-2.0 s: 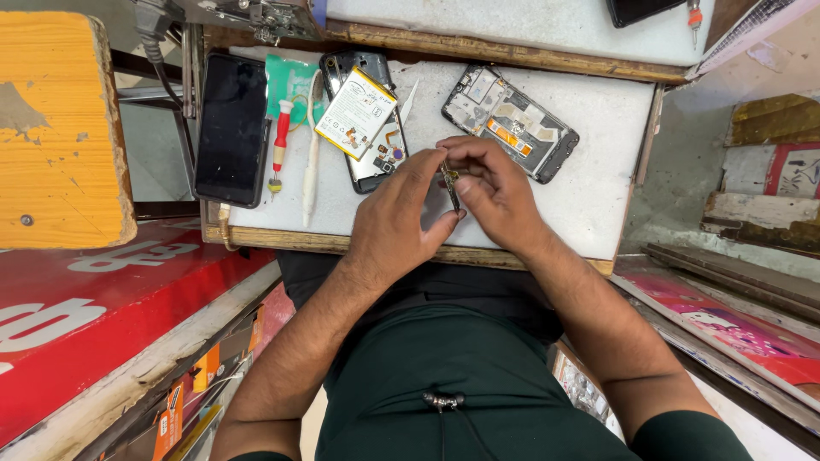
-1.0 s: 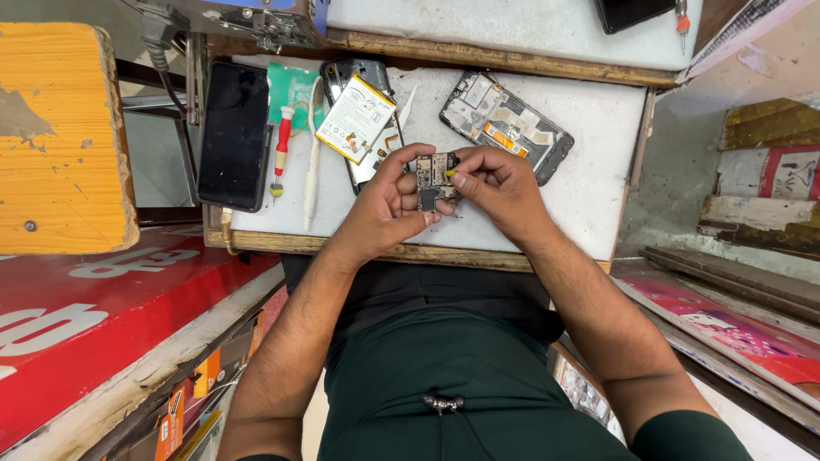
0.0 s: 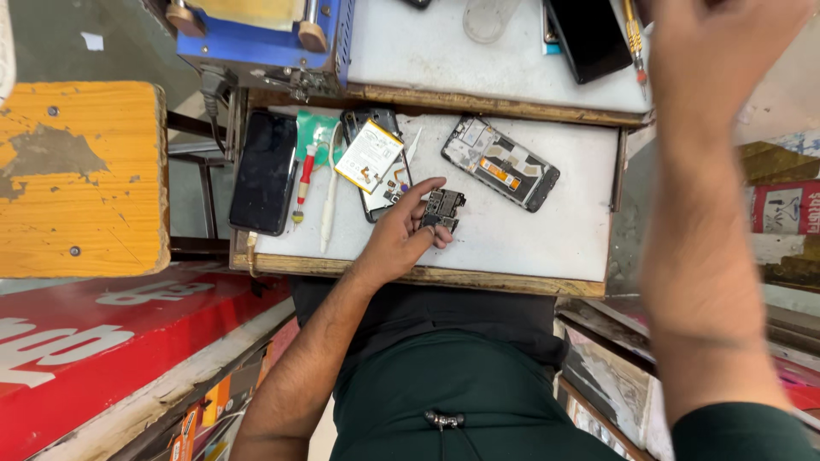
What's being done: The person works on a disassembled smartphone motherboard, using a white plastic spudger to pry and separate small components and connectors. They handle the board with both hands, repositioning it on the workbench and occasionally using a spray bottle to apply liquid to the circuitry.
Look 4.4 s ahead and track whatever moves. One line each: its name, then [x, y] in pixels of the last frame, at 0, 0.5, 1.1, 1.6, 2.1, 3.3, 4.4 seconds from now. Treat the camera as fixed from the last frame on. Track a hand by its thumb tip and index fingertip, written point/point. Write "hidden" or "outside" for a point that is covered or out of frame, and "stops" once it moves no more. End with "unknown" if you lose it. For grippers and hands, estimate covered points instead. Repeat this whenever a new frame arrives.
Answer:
small phone motherboard: [442, 209] [447, 216] [455, 220] [448, 223] [454, 223] stops
white plastic toothbrush: [331, 190] [331, 190] [331, 190] [316, 185] [431, 243] [432, 249] [434, 255]
small gray metal blade: hidden hidden [546, 143] [409, 231] stops
left hand: [430, 229]/[442, 181] [435, 233]/[450, 185] [441, 232]/[434, 200] [329, 210]/[314, 189] [416, 291]/[425, 248] [424, 294]/[427, 249] [423, 302]/[428, 254]

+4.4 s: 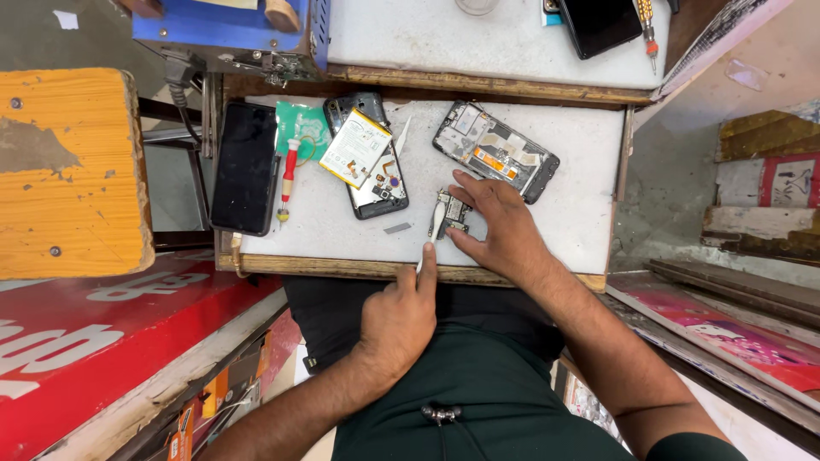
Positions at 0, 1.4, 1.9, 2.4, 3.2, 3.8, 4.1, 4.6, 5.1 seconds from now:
white plastic toothbrush: [429, 246] [401, 156] [417, 120] [418, 117] outside outside outside [390, 254] [426, 240]
left hand: [418, 293]/[423, 244] [391, 200]/[393, 155] [407, 155]/[414, 114] [405, 156]/[411, 115] outside [446, 5]/outside [415, 60]/[418, 11] [384, 277]/[385, 242] [423, 287]/[426, 246]

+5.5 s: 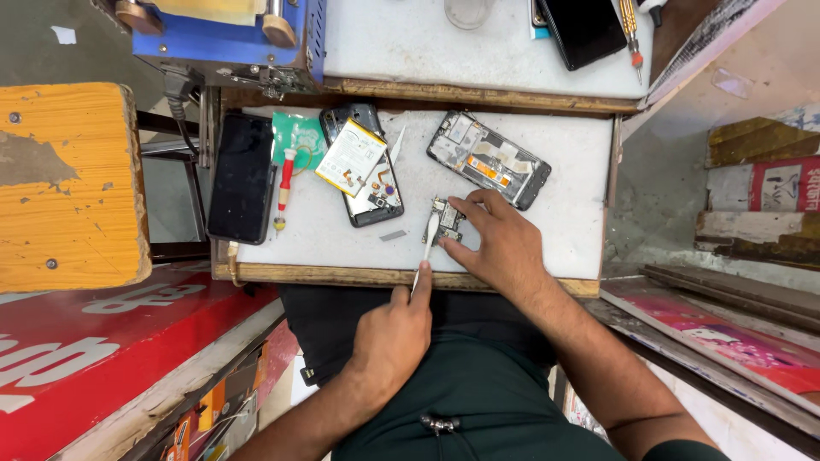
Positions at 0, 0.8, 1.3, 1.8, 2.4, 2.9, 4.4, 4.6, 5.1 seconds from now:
white plastic toothbrush: [424, 256] [429, 248] [419, 270] [301, 231] [305, 219] stops
small gray metal blade: [393, 236] [393, 236] [393, 236] [393, 236] [401, 232] [409, 234] [430, 202] stops
left hand: [426, 299]/[425, 256] [429, 300]/[427, 257] [423, 308]/[422, 266] [325, 260]/[307, 231] [394, 242]/[394, 224] [405, 242]/[404, 235] [425, 218]/[427, 204] [426, 215]/[428, 202] [423, 211]/[428, 203]
right hand: [444, 244]/[453, 201] [447, 242]/[454, 200] [449, 240]/[455, 200] [449, 242]/[456, 201] [461, 215]/[455, 197] [453, 205]/[443, 193] [449, 221]/[440, 207] stops

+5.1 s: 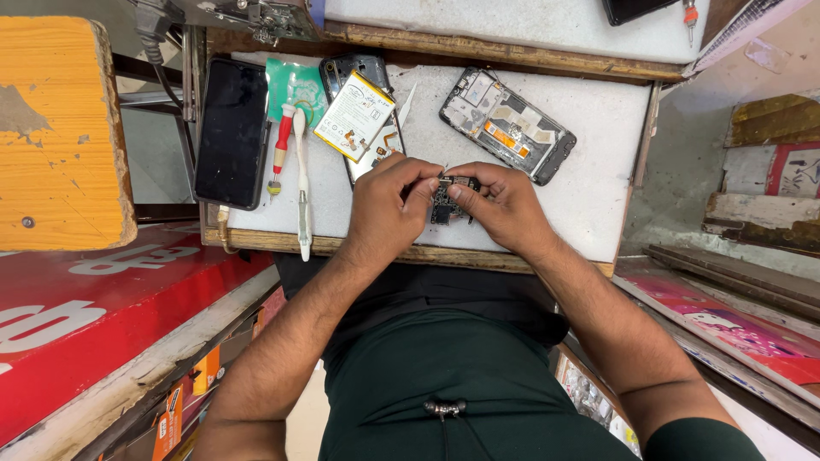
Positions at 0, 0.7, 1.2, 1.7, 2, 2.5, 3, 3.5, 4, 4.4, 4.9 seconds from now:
small phone motherboard: [450, 200] [454, 199] [455, 194] [445, 185] [447, 177] [449, 179] [454, 180] [455, 179] [450, 177] stops
left hand: [431, 181]/[437, 172] [439, 183]/[443, 174] [427, 192]/[429, 180] [429, 171]/[432, 153] [436, 162]/[437, 149] [436, 159]/[439, 148] [443, 157]/[446, 151] [448, 158]/[449, 150] [445, 155]/[445, 145] [450, 160]/[451, 155] [432, 171]/[434, 162]
right hand: [452, 193]/[445, 180] [454, 187]/[449, 178] [456, 182]/[449, 177] [449, 171]/[445, 162] [449, 163]/[442, 154] [447, 161]/[439, 153] [449, 159]/[439, 152] [446, 160]/[440, 153] [443, 157]/[437, 151] [444, 161]/[440, 157] [454, 169]/[448, 163]

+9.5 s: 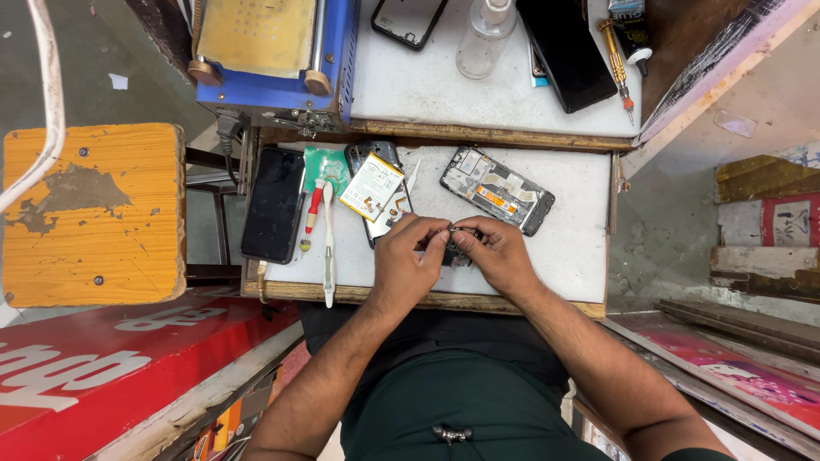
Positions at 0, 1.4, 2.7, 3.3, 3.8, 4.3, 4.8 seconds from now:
right hand: [458, 237]/[450, 233] [447, 223]/[439, 218] [458, 236]/[451, 230] [453, 237]/[447, 234] [450, 227]/[445, 222] [452, 224]/[448, 218] [455, 222]/[448, 218]

